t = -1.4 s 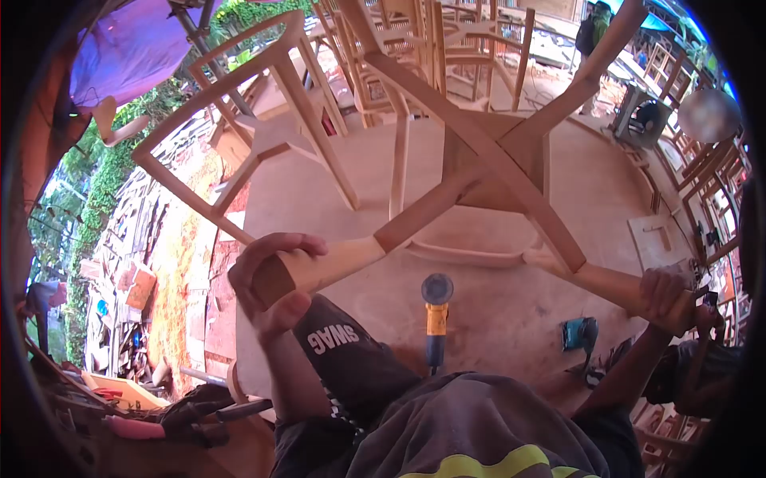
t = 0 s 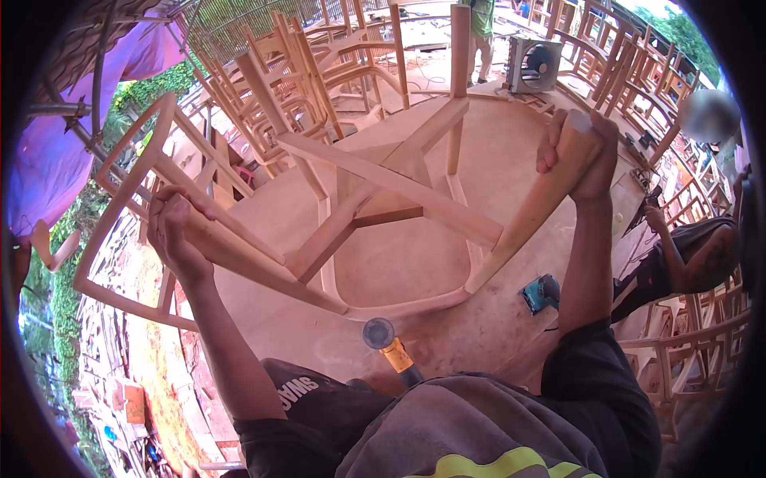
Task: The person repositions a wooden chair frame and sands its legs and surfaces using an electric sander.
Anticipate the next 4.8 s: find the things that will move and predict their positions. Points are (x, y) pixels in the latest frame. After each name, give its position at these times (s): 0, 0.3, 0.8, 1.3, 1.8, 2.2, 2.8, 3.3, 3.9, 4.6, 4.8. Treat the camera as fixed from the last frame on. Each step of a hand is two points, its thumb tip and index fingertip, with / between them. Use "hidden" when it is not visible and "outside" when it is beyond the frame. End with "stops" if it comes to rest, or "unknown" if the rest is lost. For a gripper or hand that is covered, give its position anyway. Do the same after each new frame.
wooden chair frame with cross brace: (381, 185) (383, 185) (391, 168) (388, 175) (420, 155) (461, 126) (455, 175) (453, 208) (443, 203) (416, 198) (416, 198)
teal electric palm sander: (541, 294) (541, 294) (541, 294) (541, 294) (541, 294) (541, 294) (541, 294) (541, 294) (552, 314) (566, 343) (553, 371)
left hand: (179, 198)/(184, 187) (177, 200)/(182, 186) (238, 151)/(227, 144) (494, 229)/(461, 139) (249, 92)/(244, 87) (381, 132)/(347, 103) (410, 229)/(346, 185) (280, 221)/(274, 216) (260, 318)/(252, 317) (497, 371)/(488, 353) (555, 401)/(564, 359)
right hand: (598, 107)/(562, 141) (550, 149)/(557, 144) (550, 105)/(555, 101) (414, 242)/(472, 178) (457, 237)/(494, 219) (563, 150)/(580, 140) (526, 311)/(529, 302) (603, 322)/(594, 297) (613, 295)/(602, 261) (570, 346)/(587, 328) (560, 385)/(580, 359)

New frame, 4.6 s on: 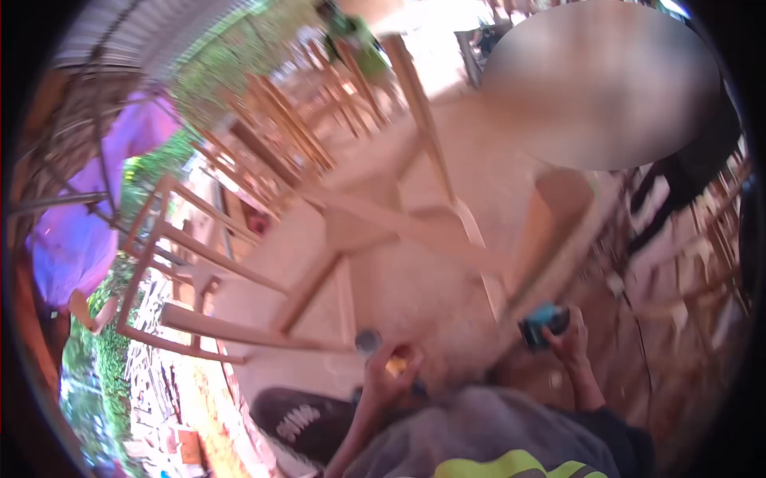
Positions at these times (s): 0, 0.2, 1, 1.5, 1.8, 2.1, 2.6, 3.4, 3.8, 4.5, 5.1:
wooden chair frame with cross brace: (361, 217) (361, 217) (361, 217) (361, 217) (361, 217) (361, 217) (356, 220) (356, 224) (359, 215) (383, 270) (410, 302)
teal electric palm sander: (545, 325) (515, 356) (427, 351) (364, 338) (324, 290) (296, 290) (271, 306) (259, 318) (260, 318) (250, 317) (232, 328)
left hand: (421, 357)/(411, 341) (494, 388)/(497, 343) (436, 380)/(442, 353) (369, 366)/(358, 327) (204, 296)/(166, 290) (184, 282)/(161, 283) (157, 323)/(166, 301) (157, 341)/(163, 314) (162, 325)/(167, 308) (194, 335)/(163, 333) (198, 338)/(166, 336)
right hand: (546, 328)/(563, 305) (517, 371)/(536, 342) (439, 379)/(460, 333) (375, 360)/(376, 314) (342, 291)/(338, 262) (311, 281)/(308, 267) (277, 273)/(281, 293) (257, 292)/(269, 296) (253, 299)/(266, 299) (243, 293)/(256, 292) (224, 312)/(243, 304)

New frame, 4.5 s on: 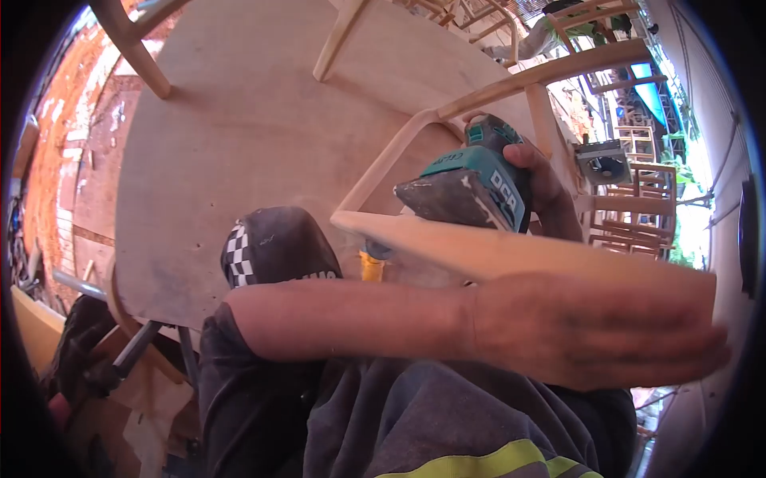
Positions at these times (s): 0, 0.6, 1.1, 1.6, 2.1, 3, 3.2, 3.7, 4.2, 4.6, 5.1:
wooden chair frame with cross brace: (503, 233) (503, 286) (511, 263) (503, 234) (499, 218) (571, 172) (563, 207) (548, 203) (549, 200) (547, 205) (541, 192)
teal electric palm sander: (473, 179) (448, 164) (436, 161) (447, 163) (469, 163) (501, 210) (507, 220) (505, 223) (500, 242) (506, 232) (500, 335)
left hand: (638, 329)/(697, 344) (618, 315)/(688, 338) (626, 322)/(690, 339) (634, 332)/(693, 336) (629, 333)/(686, 343) (604, 285)/(647, 224) (657, 278)/(670, 174) (631, 257)/(621, 148) (637, 294)/(640, 175) (633, 277)/(627, 152) (554, 260)/(553, 139)
right hand: (510, 146)/(469, 129) (480, 132)/(421, 101) (461, 127)/(387, 102) (484, 130)/(396, 104) (499, 132)/(425, 102) (525, 202)/(493, 184) (544, 203)/(514, 205) (543, 218)/(525, 207) (540, 239)/(521, 220) (545, 235)/(527, 206) (503, 352)/(521, 305)

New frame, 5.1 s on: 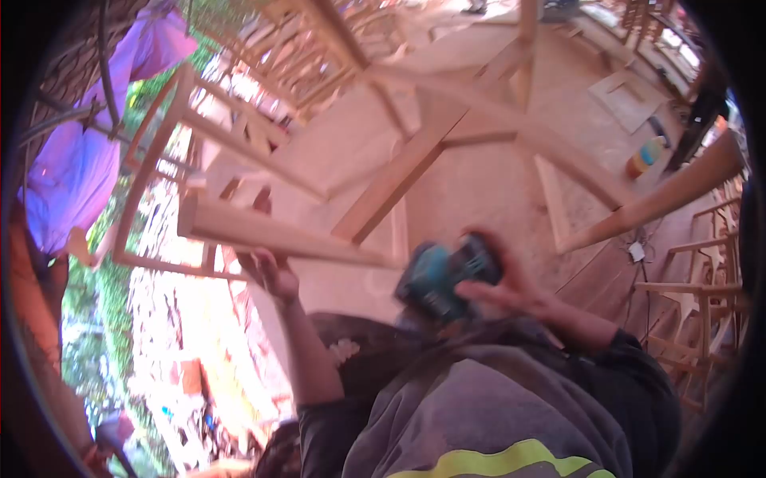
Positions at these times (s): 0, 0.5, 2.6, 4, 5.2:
wooden chair frame with cross brace: (467, 108) (463, 116) (405, 174) (336, 243) (377, 232)
teal electric palm sander: (445, 278) (499, 240) hidden (297, 193) (302, 220)
left hand: (252, 251)/(238, 210) (343, 264)/(320, 237) (311, 307)/(301, 293) (353, 299)/(327, 277) (379, 260)/(368, 253)
right hand: (461, 292)/(466, 230) (503, 247)/(515, 218) (470, 237)/(473, 206) (264, 171)/(288, 189) (272, 208)/(295, 208)

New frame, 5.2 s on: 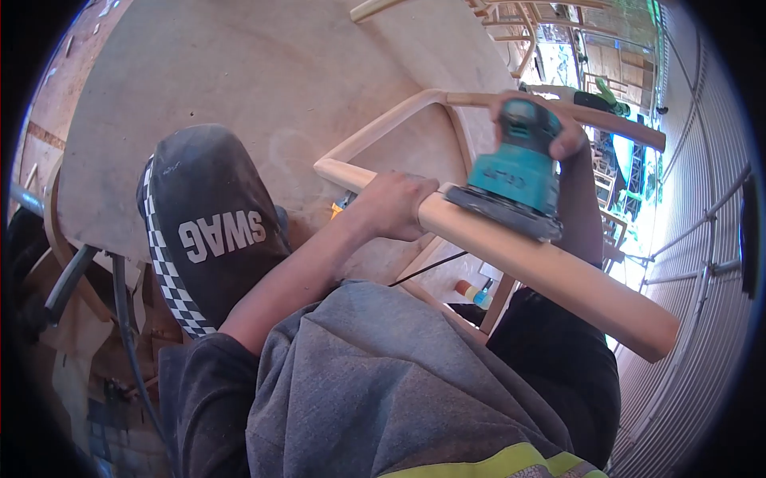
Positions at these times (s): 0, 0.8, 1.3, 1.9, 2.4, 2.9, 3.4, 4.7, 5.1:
wooden chair frame with cross brace: (479, 233) (487, 241) (490, 229) (490, 223) (504, 215) (492, 193) (524, 218) (533, 231) (533, 231)
teal electric palm sander: (515, 170) (505, 168) (538, 200) (510, 164) (479, 153) (520, 168) (458, 338) (484, 306) (446, 288)
left hand: (425, 222)/(425, 203) (429, 223)/(426, 203) (428, 221)/(425, 202) (424, 219)/(425, 199) (423, 206)/(429, 187) (416, 208)/(423, 182) (457, 226)/(473, 184) (479, 289)/(474, 296) (414, 254)/(410, 246)
right hand: (559, 156)/(494, 111) (550, 152)/(477, 106) (569, 203)/(522, 160) (551, 153)/(499, 116) (499, 134)/(434, 101) (533, 170)/(505, 157) (452, 352)/(470, 318) (447, 342)/(477, 332) (464, 342)/(468, 337)

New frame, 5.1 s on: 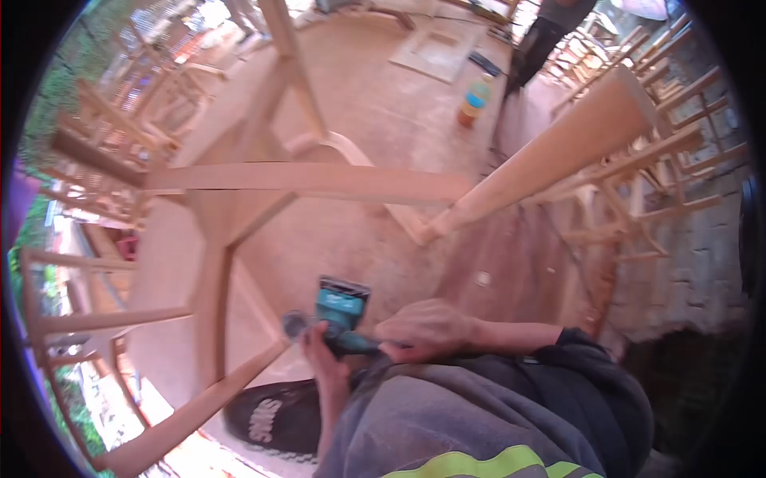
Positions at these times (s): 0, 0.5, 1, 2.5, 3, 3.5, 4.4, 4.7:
wooden chair frame with cross brace: (245, 191) (255, 178) (242, 185) (251, 193) (237, 198) (246, 191) (258, 180) (327, 172)
teal electric palm sander: (341, 315) (334, 312) (356, 307) (431, 178) (436, 181) (442, 158) (437, 145) (507, 114)
left hand: (318, 326)/(313, 325) (308, 324)/(307, 314) (318, 322)/(318, 293) (420, 139)/(396, 141) (415, 145)/(400, 153) (437, 114)/(423, 120) (484, 105)/(470, 110) (524, 110)/(511, 111)
right hand: (398, 342)/(392, 333) (541, 178)/(537, 100) (521, 163)/(532, 128) (667, 74)/(615, 80) (642, 67)/(601, 58) (639, 73)/(600, 61) (628, 73)/(604, 78) (663, 89)/(631, 88)

